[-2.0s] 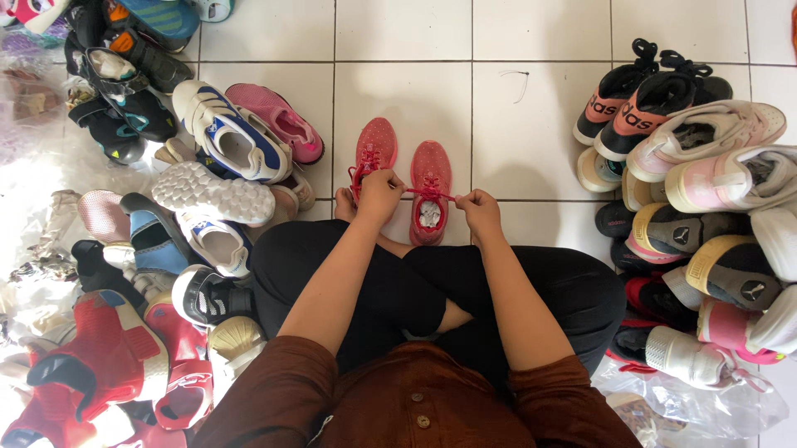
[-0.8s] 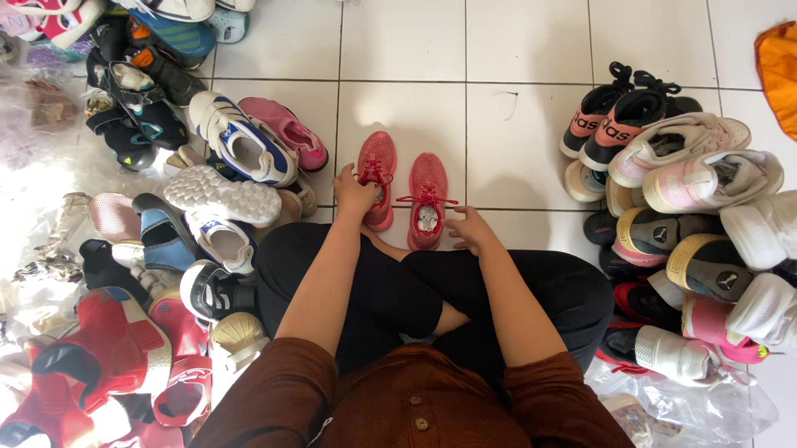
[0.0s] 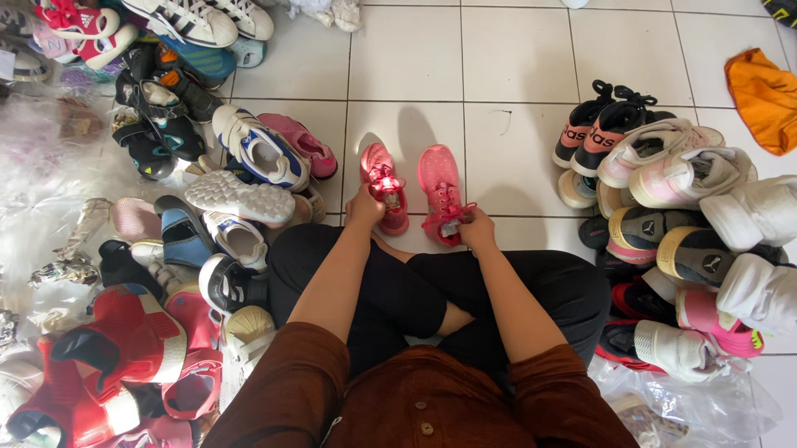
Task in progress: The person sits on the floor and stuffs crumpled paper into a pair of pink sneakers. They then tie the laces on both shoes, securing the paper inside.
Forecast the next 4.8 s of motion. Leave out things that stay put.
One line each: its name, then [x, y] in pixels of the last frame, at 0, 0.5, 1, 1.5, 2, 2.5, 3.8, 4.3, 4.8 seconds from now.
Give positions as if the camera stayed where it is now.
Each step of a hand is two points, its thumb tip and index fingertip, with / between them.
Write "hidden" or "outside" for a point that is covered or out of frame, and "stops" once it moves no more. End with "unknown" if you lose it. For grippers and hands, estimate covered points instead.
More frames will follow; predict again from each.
pink lace-up sneaker: [441, 194] [473, 174] [506, 167] [521, 176] stops
pink lace-up sneaker: [384, 187] [416, 202] [413, 199] [413, 195] [423, 204] [459, 186] [494, 194] [493, 202] [497, 216]
left hand: [379, 202]/[371, 189] [413, 219]/[397, 195] [403, 210]/[394, 192] [423, 206]/[406, 176] [425, 220]/[407, 199] [420, 261]/[422, 247] [409, 199]/[421, 204] [378, 189]/[402, 204] [432, 295]/[407, 292]
right hand: [458, 224]/[462, 213] [481, 207]/[486, 203] [500, 200]/[512, 195] [477, 186]/[477, 172] [436, 220]/[439, 218] [465, 203]/[468, 208] [500, 217]/[500, 210] [491, 227]/[492, 218] [510, 239]/[505, 237]

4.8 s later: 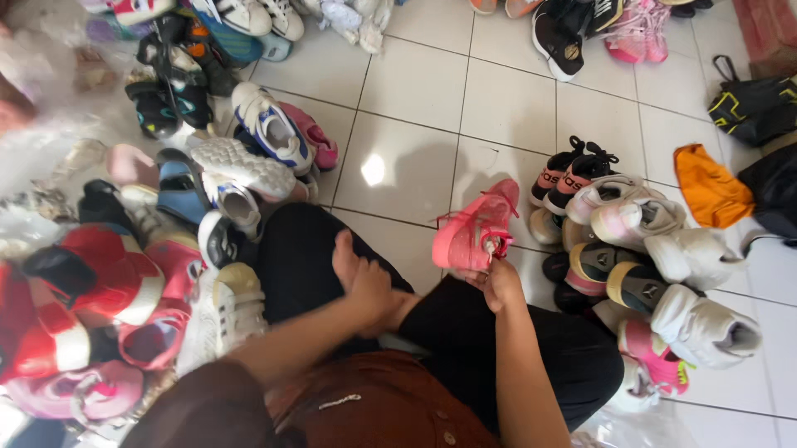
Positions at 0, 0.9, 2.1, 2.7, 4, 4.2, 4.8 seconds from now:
pink lace-up sneaker: [473, 233] [418, 223] [417, 230] stops
left hand: [407, 288]/[383, 285] [418, 214]/[412, 203] [390, 232]/[385, 234] [384, 196]/[382, 193] [427, 230]/[424, 225] [426, 230]/[423, 227] [414, 232]/[402, 233]
right hand: [483, 251]/[478, 251] [431, 244]/[432, 242] [497, 239]/[503, 238] [422, 248]/[430, 247] [432, 234]/[430, 239] [433, 237]/[431, 241] [428, 239]/[431, 242]

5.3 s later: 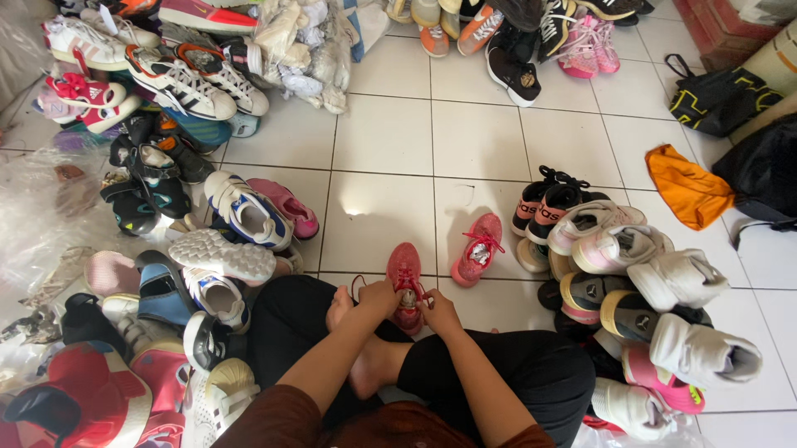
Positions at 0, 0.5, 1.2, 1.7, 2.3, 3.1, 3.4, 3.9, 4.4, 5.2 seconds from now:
left hand: [402, 290]/[387, 292] [396, 298]/[389, 285] [400, 288]/[402, 276] [400, 289]/[403, 280] [413, 289]/[418, 284] [416, 314]/[411, 299] [406, 302]/[407, 299] [421, 301]/[398, 276] [426, 295]/[396, 270] [404, 281]/[399, 287]
right hand: [419, 302]/[424, 298] [444, 290]/[456, 280] [419, 301]/[424, 291] [416, 295]/[417, 275] [424, 296]/[430, 286] [426, 309]/[433, 300] [413, 301]/[428, 308] [426, 309]/[428, 310] [433, 286]/[435, 282] [427, 282]/[427, 286]

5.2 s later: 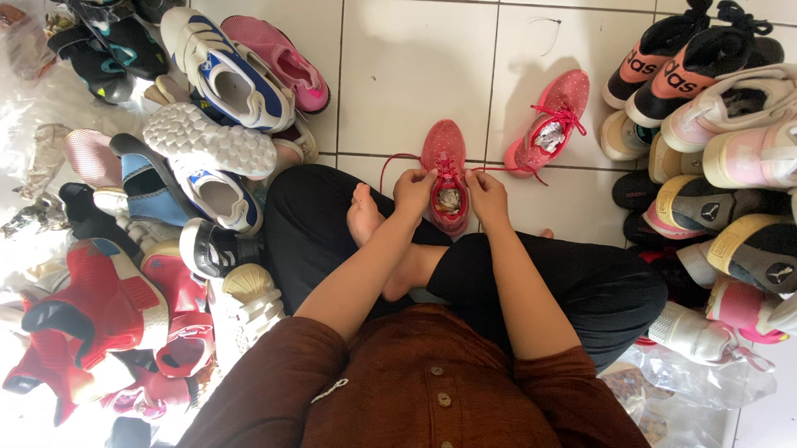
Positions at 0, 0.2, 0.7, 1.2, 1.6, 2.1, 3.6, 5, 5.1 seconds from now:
left hand: [436, 173]/[429, 177] [434, 170]/[432, 174] [409, 152]/[409, 156] [438, 169]/[401, 167] [453, 186]/[438, 167] [440, 186]/[427, 180] [446, 192]/[438, 180] [445, 193]/[453, 179] [447, 191]/[455, 178]
right hand: [466, 174]/[465, 177] [471, 175]/[466, 182] [490, 173]/[487, 178] [497, 185]/[517, 179] [462, 190]/[465, 179] [444, 195]/[457, 179] [458, 187]/[465, 183] [460, 194]/[474, 183] [459, 193]/[468, 187]

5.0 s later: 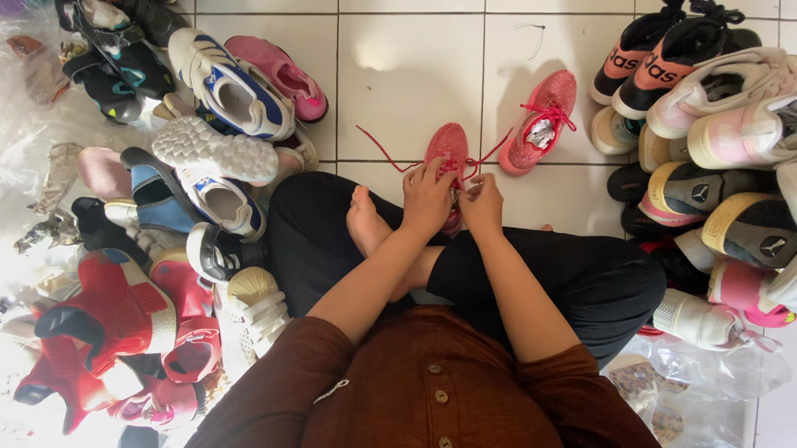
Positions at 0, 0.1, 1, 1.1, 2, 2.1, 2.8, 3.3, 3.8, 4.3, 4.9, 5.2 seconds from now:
pink lace-up sneaker: [448, 175] [450, 177] [448, 176] [452, 177] [447, 184] [447, 182] [453, 171] [450, 171] [450, 176] [454, 194] [446, 198] [452, 195]
left hand: [446, 191]/[453, 178] [447, 190]/[455, 176] [457, 193]/[457, 194] [459, 194]/[459, 196] [432, 182]/[428, 184] [433, 179]/[431, 183] [447, 165]/[446, 161] [452, 170]/[451, 165] [450, 173]/[452, 178] [441, 188]/[444, 183] [455, 205]/[457, 196] [460, 198]/[456, 191]
right hand: [460, 193]/[473, 182] [459, 193]/[468, 186] [467, 196]/[473, 187] [467, 198]/[473, 185] [470, 190]/[469, 184] [470, 188]/[469, 182] [467, 165]/[464, 161] [455, 171]/[457, 163] [453, 182]/[458, 171] [452, 191]/[455, 186] [464, 187]/[465, 188] [469, 184]/[467, 186]

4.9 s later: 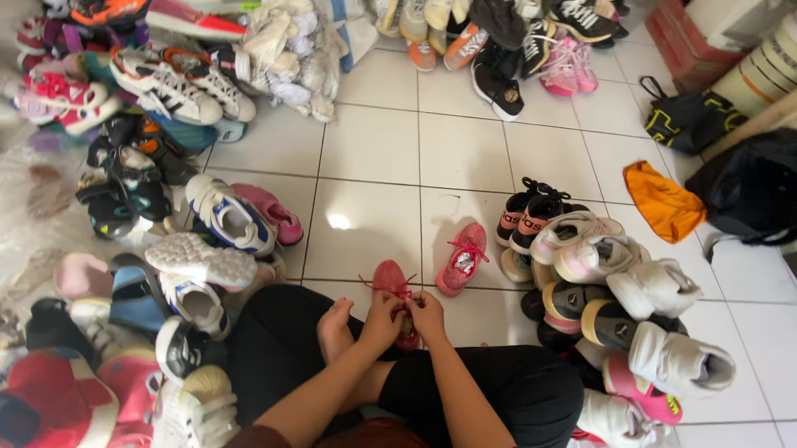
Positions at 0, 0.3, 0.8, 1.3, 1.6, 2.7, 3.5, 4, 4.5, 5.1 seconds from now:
pink lace-up sneaker: [395, 302] [400, 301] [406, 296] [405, 289] [408, 289] [399, 296] [399, 296] [397, 299] [399, 292] [402, 290]
left hand: [401, 308]/[404, 302] [406, 305]/[402, 300] [410, 301]/[408, 300] [407, 296]/[396, 297] [401, 297]/[394, 298] [384, 273]/[383, 281] [341, 264]/[348, 267] [331, 254]/[340, 259] [396, 299]/[396, 288] [387, 294]/[385, 297]
right hand: [409, 299]/[410, 300] [413, 297]/[411, 298] [413, 294]/[414, 297] [406, 293]/[408, 295] [408, 293]/[413, 295] [414, 290]/[412, 292] [466, 284]/[462, 285] [473, 298]/[483, 308] [412, 296]/[410, 289] [427, 291]/[426, 293]

